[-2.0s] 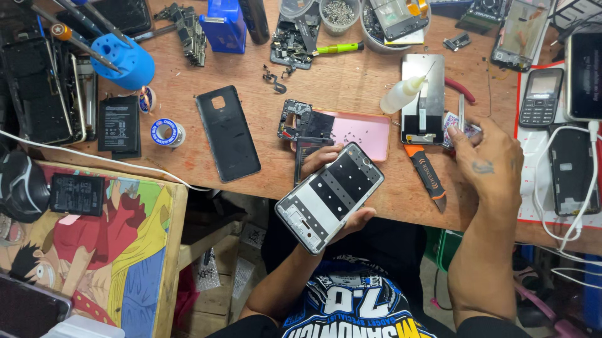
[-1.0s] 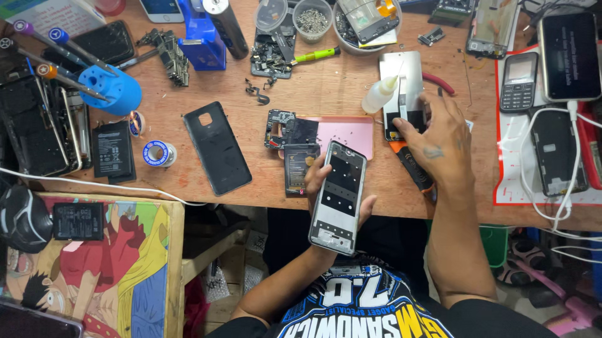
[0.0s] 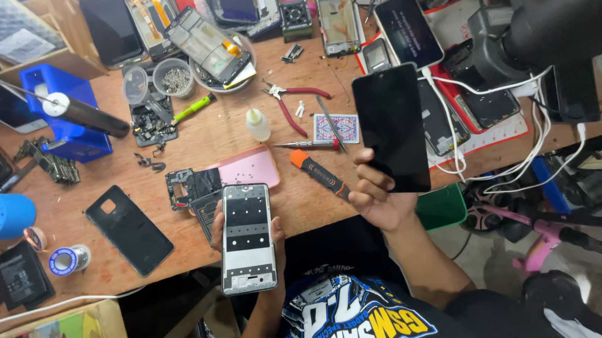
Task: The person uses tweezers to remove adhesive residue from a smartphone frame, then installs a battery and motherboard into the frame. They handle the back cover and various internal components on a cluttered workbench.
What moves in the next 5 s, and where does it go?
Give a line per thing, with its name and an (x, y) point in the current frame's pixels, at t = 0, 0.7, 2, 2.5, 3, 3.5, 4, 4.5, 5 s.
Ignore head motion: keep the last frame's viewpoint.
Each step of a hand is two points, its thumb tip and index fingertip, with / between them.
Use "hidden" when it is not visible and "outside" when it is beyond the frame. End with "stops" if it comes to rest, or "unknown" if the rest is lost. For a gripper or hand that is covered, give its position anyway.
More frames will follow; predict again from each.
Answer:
smartphone frame: (248, 238) (249, 238) (253, 238) (255, 237) (251, 238) (249, 239) (249, 238) (267, 234) (296, 203)
phone display panel with silver back: (391, 130) (345, 142) (319, 129) (321, 124) (330, 128) (332, 130) (324, 138) (318, 139) (318, 139)
left hand: (280, 220)/(221, 217) (280, 218)/(225, 214) (292, 224)/(231, 212) (292, 221)/(230, 212) (287, 221)/(228, 214) (285, 222)/(226, 215) (286, 222)/(227, 215) (320, 235)/(242, 208) (233, 230)/(233, 211)
right hand: (396, 151)/(374, 157) (363, 157)/(361, 152) (328, 162)/(335, 138) (327, 155)/(336, 132) (339, 160)/(349, 138) (341, 165)/(351, 142) (341, 168)/(352, 144) (306, 212)/(295, 208) (313, 187)/(302, 184)

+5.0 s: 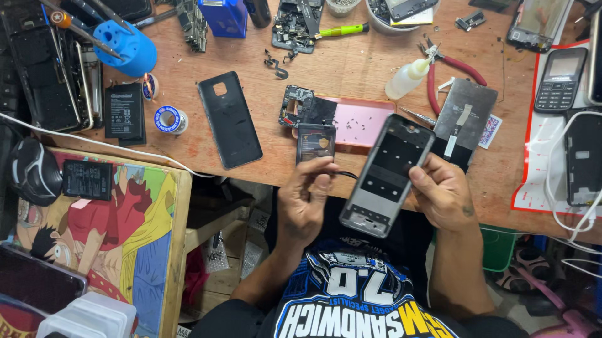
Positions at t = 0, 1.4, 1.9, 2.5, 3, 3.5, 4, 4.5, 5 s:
smartphone frame: (387, 177) (292, 167) (289, 161) (294, 165) (295, 166) (315, 161) (323, 161) (328, 163) (332, 158)
black battery with gold shield logo: (315, 147) (315, 147) (315, 147) (362, 151) (370, 169) (388, 162) (404, 158) (367, 156) (351, 172)
left hand: (330, 173)/(331, 155) (278, 183)/(302, 147) (264, 175)/(301, 149) (288, 185)/(305, 154) (291, 181)/(307, 150) (310, 179)/(326, 150) (337, 181)/(335, 165) (348, 195)/(342, 160) (352, 190)/(348, 160)
right hand: (416, 172)/(403, 163) (340, 164)/(348, 148) (326, 160)/(349, 128) (377, 161)/(379, 147) (388, 172)/(381, 155) (402, 157)/(391, 133) (427, 155)/(400, 138) (389, 151)/(389, 141) (372, 162)/(371, 151)

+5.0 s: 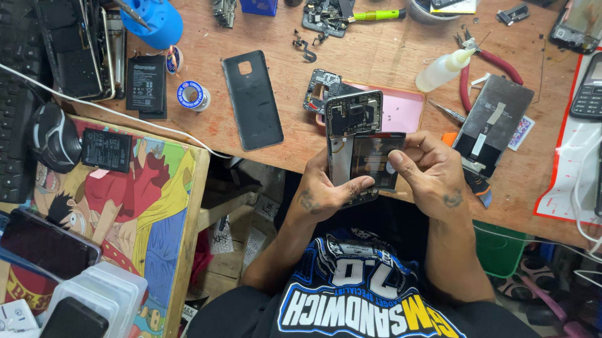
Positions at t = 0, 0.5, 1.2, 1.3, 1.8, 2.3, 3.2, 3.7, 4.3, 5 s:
smartphone frame: (354, 147) (362, 148) (358, 148) (358, 149) (355, 146) (360, 148) (363, 154) (363, 155) (371, 161) (375, 165)
black battery with gold shield logo: (376, 161) (374, 163) (365, 163) (365, 164) (359, 160) (362, 162) (364, 169) (364, 170) (368, 175) (372, 179)
left hand: (371, 181)/(369, 150) (370, 168)/(371, 152) (365, 160)/(370, 150) (360, 158)/(369, 148) (352, 152)/(366, 145) (358, 159)/(370, 151) (355, 149)/(369, 147) (358, 154)/(369, 148) (360, 161)/(371, 152) (362, 160)/(373, 160)
right hand: (393, 155)/(392, 143) (393, 156)/(389, 143) (374, 159)/(383, 140) (372, 158)/(384, 137) (372, 155)/(383, 138) (383, 162)/(382, 146) (381, 170)/(385, 156) (384, 171)/(386, 156) (377, 157)/(381, 133) (369, 164)/(378, 140)

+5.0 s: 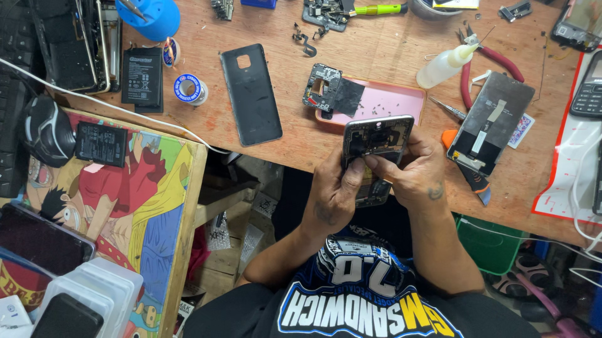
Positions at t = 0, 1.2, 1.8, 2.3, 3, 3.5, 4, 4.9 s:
smartphone frame: (374, 161) (378, 166) (366, 161) (368, 165) (367, 161) (363, 163) stops
black battery with gold shield logo: (371, 176) (373, 180) (364, 173) (364, 176) (360, 173) (354, 173) stops
left hand: (361, 156)/(372, 156) (365, 168)/(374, 163) (378, 176)/(372, 147) (379, 177)/(373, 152) (376, 163)/(373, 149) (372, 159)/(368, 149) (374, 165)/(368, 158) (367, 158)/(367, 148)
right hand: (368, 160)/(377, 136) (374, 166)/(379, 149) (390, 174)/(392, 129) (392, 162)/(393, 130) (384, 152)/(390, 131) (379, 156)/(386, 138) (378, 159)/(385, 143) (380, 154)/(385, 135)

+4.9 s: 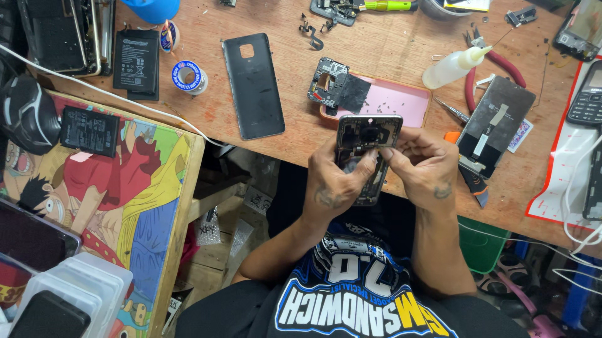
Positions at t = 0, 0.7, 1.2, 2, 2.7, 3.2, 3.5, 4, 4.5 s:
smartphone frame: (365, 160) (371, 159) (370, 160) (373, 163) (372, 161) (374, 163) stops
black battery with gold shield logo: (359, 171) (368, 173) (367, 176) (371, 179) (368, 176) (371, 178) stops
left hand: (374, 154)/(373, 143) (359, 145)/(372, 136) (358, 148)/(369, 139) (364, 157)/(366, 146) (359, 155)/(367, 137) (362, 153)/(369, 140) (364, 154)/(372, 145) (366, 155)/(373, 143) (368, 152)/(378, 141)
right hand: (386, 150)/(391, 130) (387, 146)/(389, 124) (373, 151)/(384, 125) (371, 152)/(385, 134) (376, 150)/(382, 128) (376, 154)/(384, 133) (375, 157)/(385, 134) (378, 156)/(388, 134) (380, 155)/(388, 129)

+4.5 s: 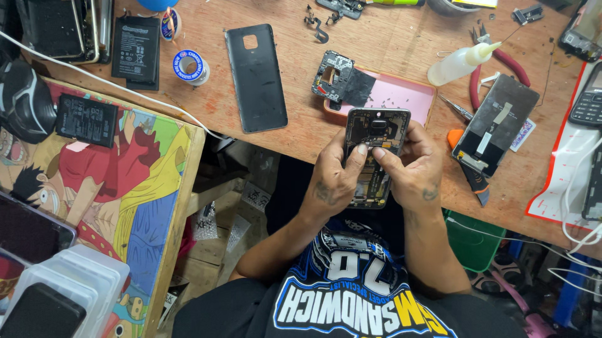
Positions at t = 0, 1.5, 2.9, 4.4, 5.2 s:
smartphone frame: (374, 159) (375, 152) (304, 150) (335, 136) (338, 139)
black battery with gold shield logo: (370, 175) (373, 168) (309, 164) (340, 153) (337, 158)
black motherboard cover with graphite sheet: (343, 80) (343, 80) (339, 75) (370, 116) (354, 129)
left hand: (365, 146)/(375, 136) (373, 135)/(380, 129) (299, 138)/(302, 125) (340, 118)/(341, 116) (328, 124)/(340, 130)
right hand: (377, 150)/(385, 124) (389, 146)/(392, 118) (346, 83)/(341, 68) (374, 99)/(373, 74) (368, 118)/(372, 96)

